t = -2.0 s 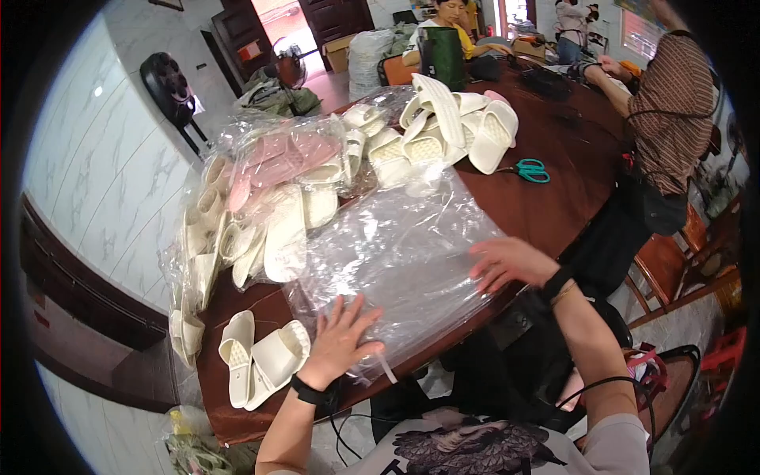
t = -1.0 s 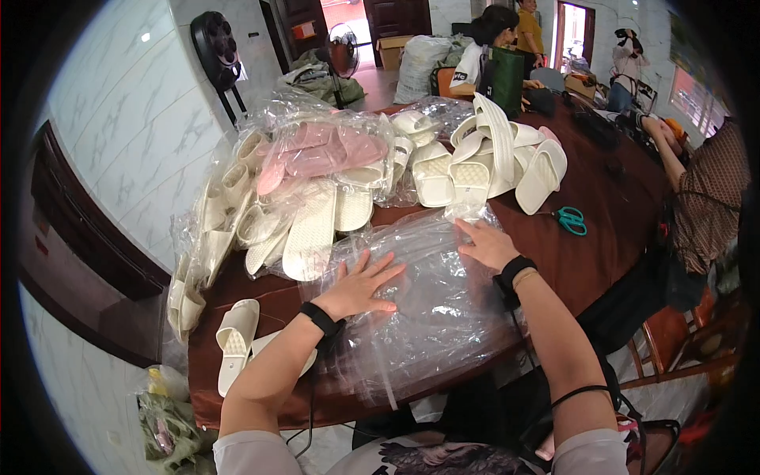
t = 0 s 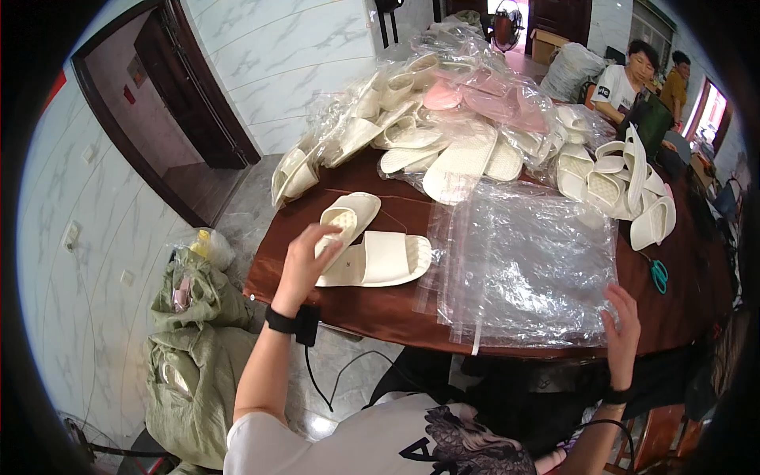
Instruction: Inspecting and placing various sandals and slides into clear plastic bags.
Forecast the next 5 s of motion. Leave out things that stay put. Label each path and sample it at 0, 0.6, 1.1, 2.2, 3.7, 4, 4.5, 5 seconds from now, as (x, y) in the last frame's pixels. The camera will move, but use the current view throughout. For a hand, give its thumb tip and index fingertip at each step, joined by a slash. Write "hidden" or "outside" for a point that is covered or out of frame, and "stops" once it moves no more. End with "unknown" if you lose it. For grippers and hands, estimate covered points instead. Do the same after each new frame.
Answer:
pair of cream slides: (366, 246) (353, 253) (347, 252) (356, 238) (344, 286) (353, 311) (347, 305) (349, 300)
left hand: (339, 244)/(337, 230) (316, 277)/(292, 245) (310, 280)/(306, 269) (324, 248)/(315, 233) (315, 317)/(308, 305) (338, 356)/(331, 340) (319, 344)/(334, 338) (328, 350)/(313, 336)
right hand: (607, 317)/(608, 293) (562, 370)/(563, 357) (544, 373)/(542, 360) (540, 373)/(536, 362) (438, 392)/(431, 378) (409, 352)/(408, 325) (383, 325)/(381, 315) (379, 319)/(383, 317)

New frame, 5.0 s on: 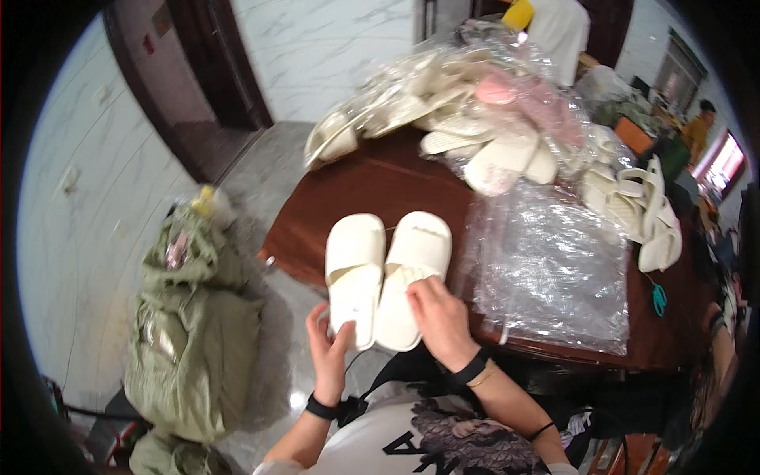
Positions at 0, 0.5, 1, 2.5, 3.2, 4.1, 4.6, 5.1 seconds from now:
pair of cream slides: (385, 273) (379, 276) (380, 257) (378, 265) (386, 262) (657, 291) (662, 299) (662, 304)
left hand: (349, 324)/(333, 307) (354, 318)/(355, 307) (359, 315)/(357, 305) (262, 261)/(262, 261) (267, 271)/(273, 268) (432, 280)/(435, 279) (450, 209)/(450, 206) (523, 79)/(508, 61)
right hand: (412, 296)/(416, 294) (411, 295)/(415, 294) (376, 303)/(370, 278) (381, 287)/(379, 260) (388, 283)/(389, 267) (669, 299)/(670, 295) (638, 323)/(645, 310) (636, 332)/(640, 319)

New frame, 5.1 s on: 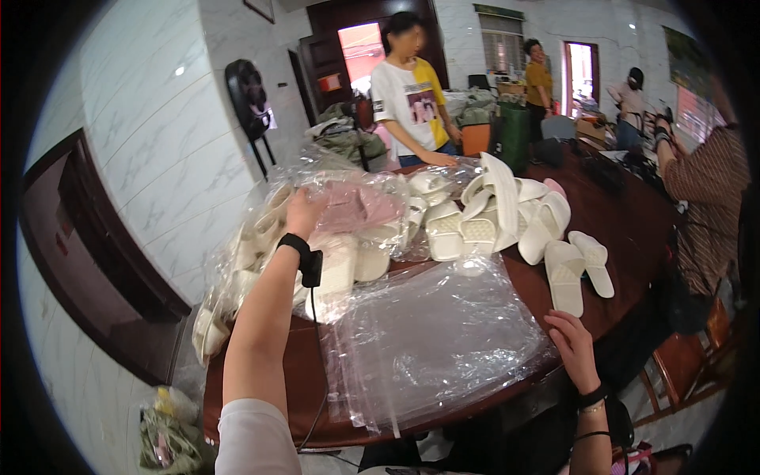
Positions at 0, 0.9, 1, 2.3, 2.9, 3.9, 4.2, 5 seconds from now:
pair of dusty pink slides: (354, 205) (418, 334) (418, 336) (424, 375) (280, 368) (448, 219) (494, 197) (477, 214)
clear plastic bag: (354, 202) (409, 326) (408, 328) (420, 376) (419, 327) (427, 344) (456, 339) (424, 348)
left hand: (320, 195)/(304, 184) (257, 318)/(298, 300) (261, 343)/(299, 326) (413, 375)/(414, 354) (263, 375)/(260, 357) (451, 210)/(448, 206) (501, 195)/(492, 188) (340, 407)/(341, 374)
right hand: (555, 332)/(551, 318) (486, 310)/(464, 303) (489, 310)/(470, 299) (483, 341)/(471, 323) (498, 294)/(493, 286) (458, 391)/(448, 366) (454, 400)/(446, 371) (467, 389)/(453, 362)

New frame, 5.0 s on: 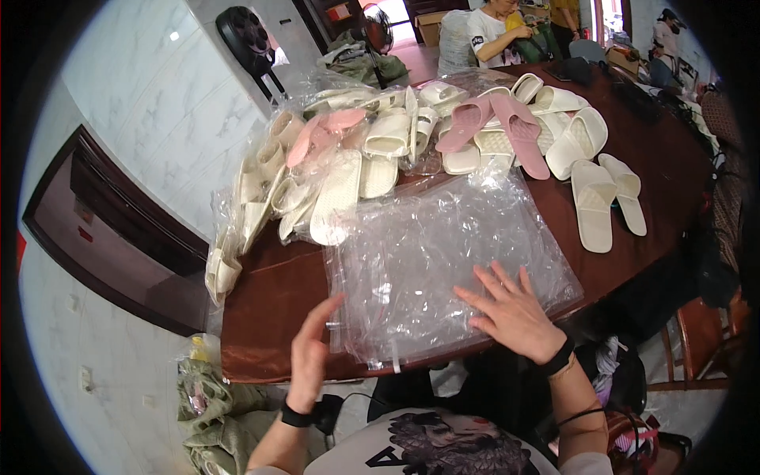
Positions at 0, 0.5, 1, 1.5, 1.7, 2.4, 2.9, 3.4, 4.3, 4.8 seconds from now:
left hand: (325, 339)/(335, 301) (357, 357)/(330, 324) (405, 357)/(398, 321) (393, 367)/(391, 329) (379, 335)/(379, 296) (376, 308)/(374, 264) (388, 315)/(383, 267) (384, 300)/(375, 255) (353, 289)/(331, 255) (323, 272)/(299, 248)
right hand: (476, 322)/(461, 289) (491, 304)/(482, 271) (535, 283)/(527, 256) (534, 308)/(523, 282) (534, 302)/(525, 276) (451, 222)/(445, 197) (511, 199)/(508, 182) (539, 296)/(530, 271) (559, 288)/(560, 257) (500, 336)/(493, 310)

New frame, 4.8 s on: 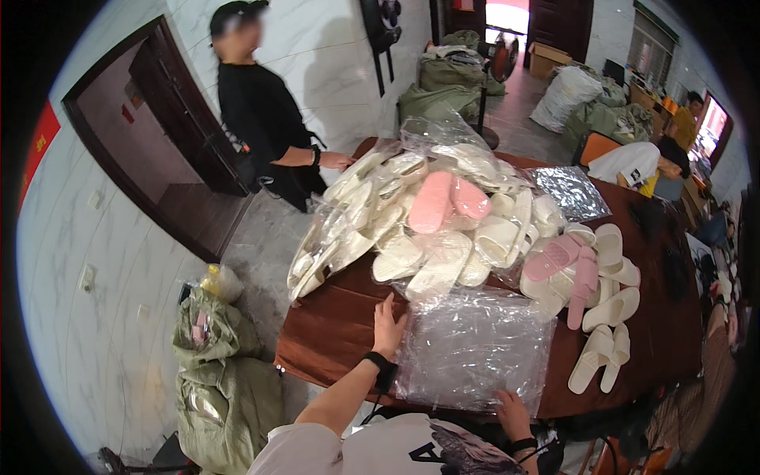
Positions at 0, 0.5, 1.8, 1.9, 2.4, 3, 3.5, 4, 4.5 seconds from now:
clear plastic bag: (475, 350) (496, 346) stops
second pair of cream slides: (308, 273) (317, 266) (447, 363) (442, 361) (439, 359) (426, 363) (428, 356) (431, 361) (421, 355)
clear plastic bag: (305, 271) (317, 258) (442, 362) (435, 361) (433, 358) (421, 362) (424, 356) (427, 359) (435, 350)
left hand: (402, 317)/(392, 293) (313, 265)/(298, 254) (394, 333)/(397, 331) (388, 347)/(390, 341) (410, 363)/(413, 354) (404, 352)/(412, 352) (403, 348)/(404, 345) (406, 362)/(408, 332) (393, 351)/(398, 333)
right hand: (496, 411)/(500, 394) (498, 410)/(504, 397) (501, 361)/(503, 348) (512, 366)/(511, 356) (487, 361)/(495, 351) (481, 366)/(477, 359) (478, 367)/(478, 356) (480, 366)/(476, 356) (490, 362)/(486, 355)

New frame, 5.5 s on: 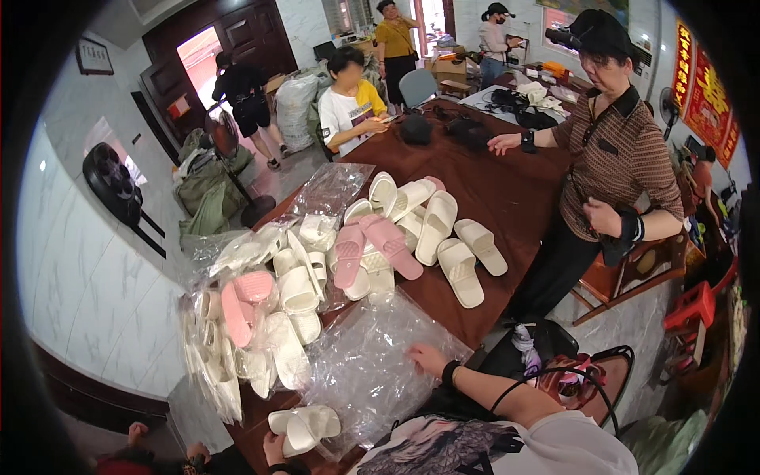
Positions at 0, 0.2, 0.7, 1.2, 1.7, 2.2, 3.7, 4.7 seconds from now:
second pair of cream slides: (304, 426) (304, 422) (268, 399) (434, 284) (434, 284) (434, 284) (434, 284) (431, 237)
clear plastic bag: (370, 380) (369, 375) (372, 365) (374, 365) (386, 375) (386, 362) (379, 366) (379, 366)
left hand: (282, 429)/(275, 426) (281, 424)/(279, 424) (276, 339)/(282, 334) (323, 285)/(320, 277) (365, 316)/(367, 318) (373, 343)/(365, 319) (373, 415)/(354, 394) (377, 412)/(357, 391)
right hand: (411, 352)/(409, 355) (412, 352)/(411, 355) (411, 351)/(408, 353) (412, 344)/(410, 342) (424, 348)/(421, 341) (458, 347)/(459, 344) (448, 367)/(434, 354) (449, 244)/(440, 228)

